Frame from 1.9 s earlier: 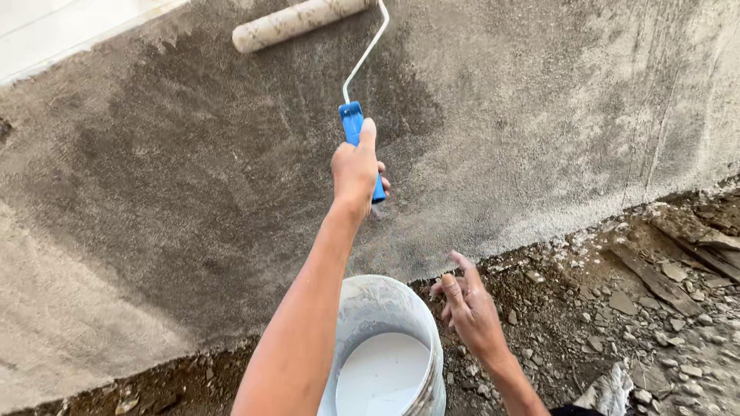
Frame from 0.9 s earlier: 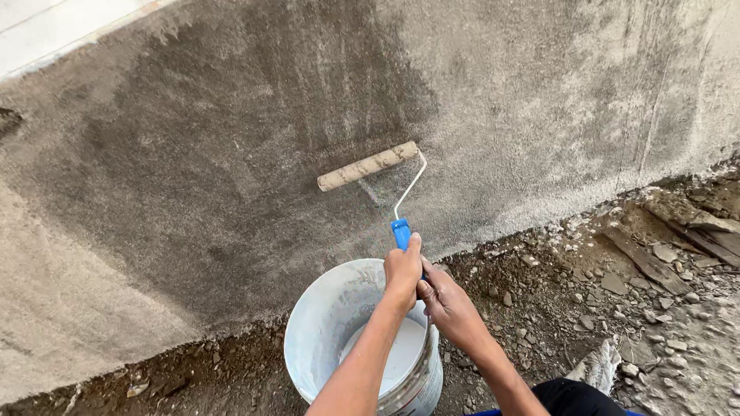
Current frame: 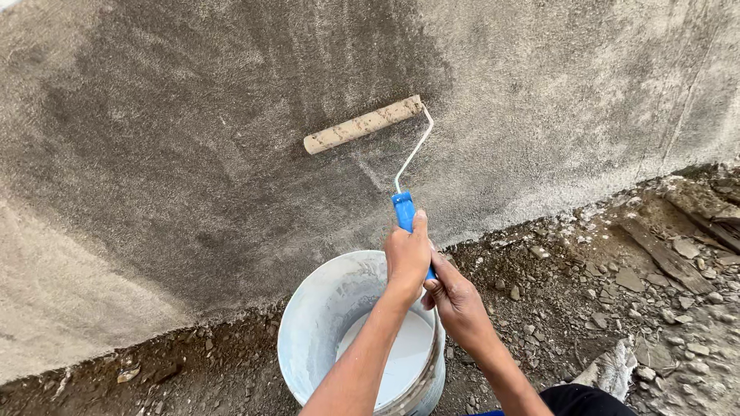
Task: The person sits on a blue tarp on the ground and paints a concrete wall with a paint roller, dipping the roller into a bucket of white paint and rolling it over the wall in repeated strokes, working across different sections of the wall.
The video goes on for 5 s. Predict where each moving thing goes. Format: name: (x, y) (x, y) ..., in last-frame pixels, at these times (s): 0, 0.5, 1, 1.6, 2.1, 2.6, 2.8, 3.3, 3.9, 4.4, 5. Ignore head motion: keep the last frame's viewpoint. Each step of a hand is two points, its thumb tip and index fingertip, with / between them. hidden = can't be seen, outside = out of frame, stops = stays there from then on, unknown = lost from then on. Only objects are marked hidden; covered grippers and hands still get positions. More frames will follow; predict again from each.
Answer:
paint roller with blue handle: (402, 201) (398, 194) (397, 187) (396, 176) (379, 94) (368, 64) (375, 83) (390, 147) (408, 193) (457, 211) (430, 149)
left hand: (420, 212)/(423, 240) (413, 206)/(423, 239) (412, 199)/(417, 232) (413, 183)/(421, 218) (401, 106)/(413, 144) (389, 75)/(402, 118) (397, 98)/(408, 139) (408, 158)/(414, 193) (426, 203)/(429, 229) (488, 231)/(473, 244) (462, 162)/(469, 182)
right hand: (428, 281)/(424, 246) (420, 274)/(415, 242) (418, 267)/(413, 235) (422, 256)/(414, 223) (413, 185)/(406, 149) (401, 162)/(399, 122) (411, 179)/(405, 145) (419, 231)/(416, 198) (422, 258)/(423, 224) (475, 252)/(476, 255) (472, 173)/(479, 177)

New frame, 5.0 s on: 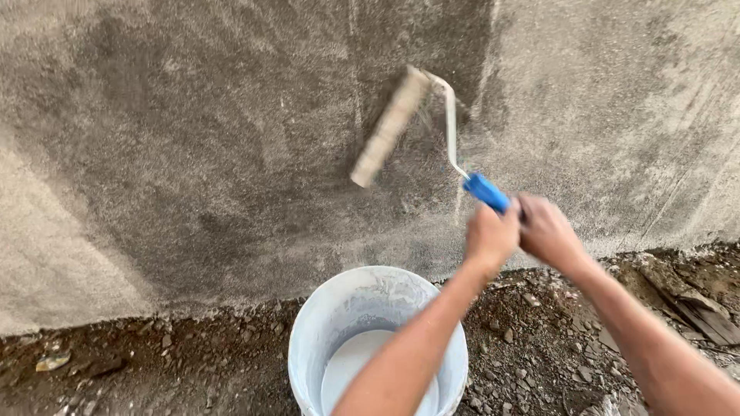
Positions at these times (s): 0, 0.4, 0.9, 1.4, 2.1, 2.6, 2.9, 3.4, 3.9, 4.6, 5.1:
paint roller with blue handle: (475, 184) (439, 143) (584, 177) (468, 81) (599, 117) (586, 213) (522, 225) (354, 232) (208, 265) (259, 243) (340, 239)
left hand: (512, 203)/(510, 223) (469, 140)/(472, 172) (626, 177)/(616, 212) (510, 63)/(505, 105) (650, 116)/(624, 149) (617, 215)/(606, 241) (548, 224)/(551, 244) (387, 222)/(394, 230) (233, 275)/(237, 259) (278, 265)/(290, 244) (359, 278)/(375, 253)
right hand: (510, 215)/(514, 220) (477, 172)/(478, 166) (622, 211)/(624, 187) (516, 97)/(523, 107) (646, 157)/(642, 144) (618, 249)/(622, 222) (563, 257)/(557, 224) (385, 258)/(392, 240) (238, 275)/(231, 255) (290, 263)/(284, 235) (363, 270)/(372, 233)

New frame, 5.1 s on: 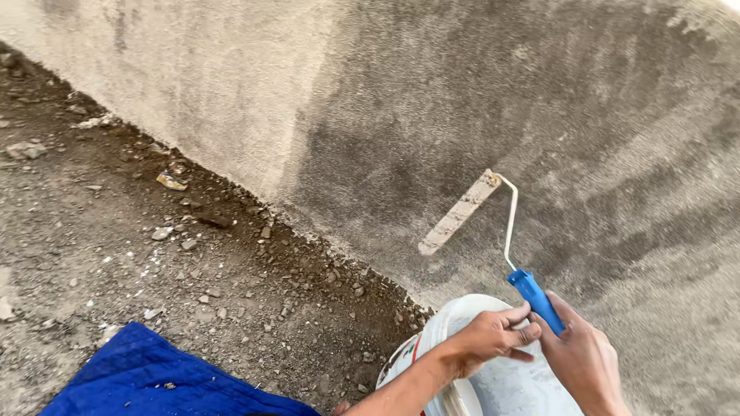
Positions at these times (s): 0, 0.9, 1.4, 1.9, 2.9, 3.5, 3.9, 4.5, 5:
paint roller with blue handle: (520, 278) (379, 176) (414, 200) (469, 251) (371, 204) (472, 251) (482, 262) (384, 203) (456, 234)
left hand: (538, 326)/(538, 309) (418, 218)/(391, 196) (456, 236)/(438, 213) (512, 294)/(498, 273) (405, 227)/(397, 216) (517, 289)/(502, 273) (522, 303)/(513, 292) (418, 227)/(416, 216) (496, 273)/(491, 267)
right hand: (534, 319)/(553, 294) (390, 209)/(398, 180) (427, 235)/(427, 199) (490, 299)/(487, 254) (391, 237)/(383, 204) (491, 292)/(485, 251) (493, 302)/(500, 264) (406, 235)/(398, 201) (469, 268)/(473, 234)

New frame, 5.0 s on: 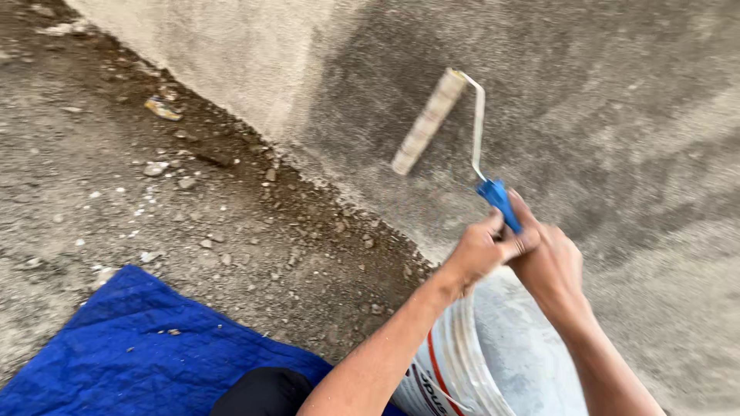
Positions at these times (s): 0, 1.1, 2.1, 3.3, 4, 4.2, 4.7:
paint roller with blue handle: (491, 190) (480, 148) (542, 240) (583, 215) (452, 81) (484, 119) (640, 236)
left hand: (534, 236)/(525, 229) (520, 205)/(493, 171) (581, 293)/(569, 280) (625, 323)/(575, 255) (502, 177)/(457, 141) (539, 213)/(493, 168) (686, 400)/(642, 310)
right hand: (502, 228)/(511, 192) (495, 182)/(501, 147) (551, 285)/(558, 241) (583, 252)/(606, 223) (457, 123)/(475, 83) (492, 158)/(509, 119) (647, 283)/(675, 250)

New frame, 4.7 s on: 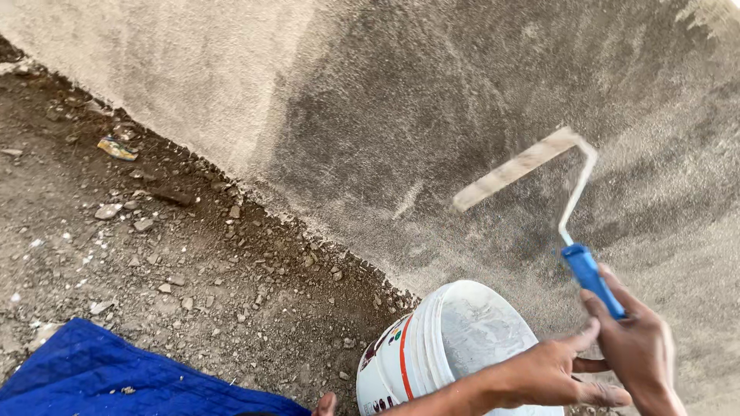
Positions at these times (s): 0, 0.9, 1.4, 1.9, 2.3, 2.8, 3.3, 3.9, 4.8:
paint roller with blue handle: (576, 254) (552, 78) (727, 232) outside (731, 101) outside outside (629, 379) (608, 359)
left hand: (627, 399)/(585, 320) (597, 325)/(562, 246) (609, 377)/(586, 291) (606, 366)/(583, 293) (593, 357)/(570, 283) (598, 378)/(575, 303) (598, 391)/(577, 319) (597, 406)/(577, 333) (589, 415)/(572, 357)
right hand: (586, 296)/(605, 265) (564, 118)/(580, 80) outside outside outside outside outside (632, 405)/outside (604, 390)/(602, 384)

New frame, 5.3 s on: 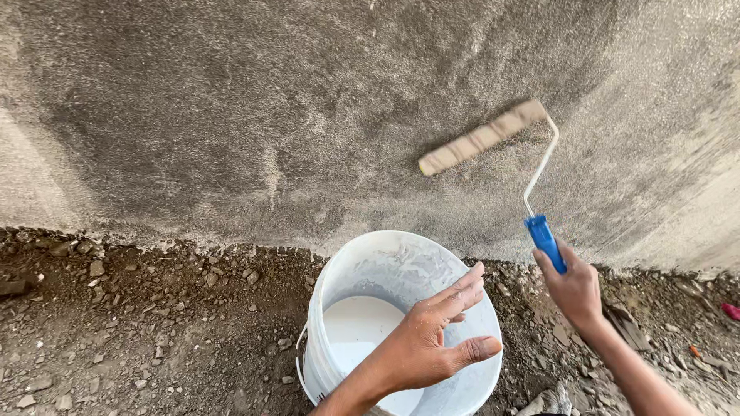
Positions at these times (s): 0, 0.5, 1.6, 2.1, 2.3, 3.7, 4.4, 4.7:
paint roller with blue handle: (536, 224) (532, 212) (309, 156) (365, 195) (308, 198) (276, 181) (277, 179) (371, 203)
left hand: (493, 348)/(482, 283) (498, 358)/(485, 291) (370, 215)/(353, 192) (412, 227)/(393, 212) (356, 209)/(333, 199) (350, 214)/(312, 192) (345, 213)/(314, 187) (440, 265)/(402, 223)
right hand: (539, 255)/(547, 243) (536, 245)/(542, 233) (335, 194)/(347, 154) (411, 241)/(397, 189) (360, 228)/(353, 201) (319, 216)/(296, 177) (317, 209)/(312, 176) (402, 243)/(410, 215)

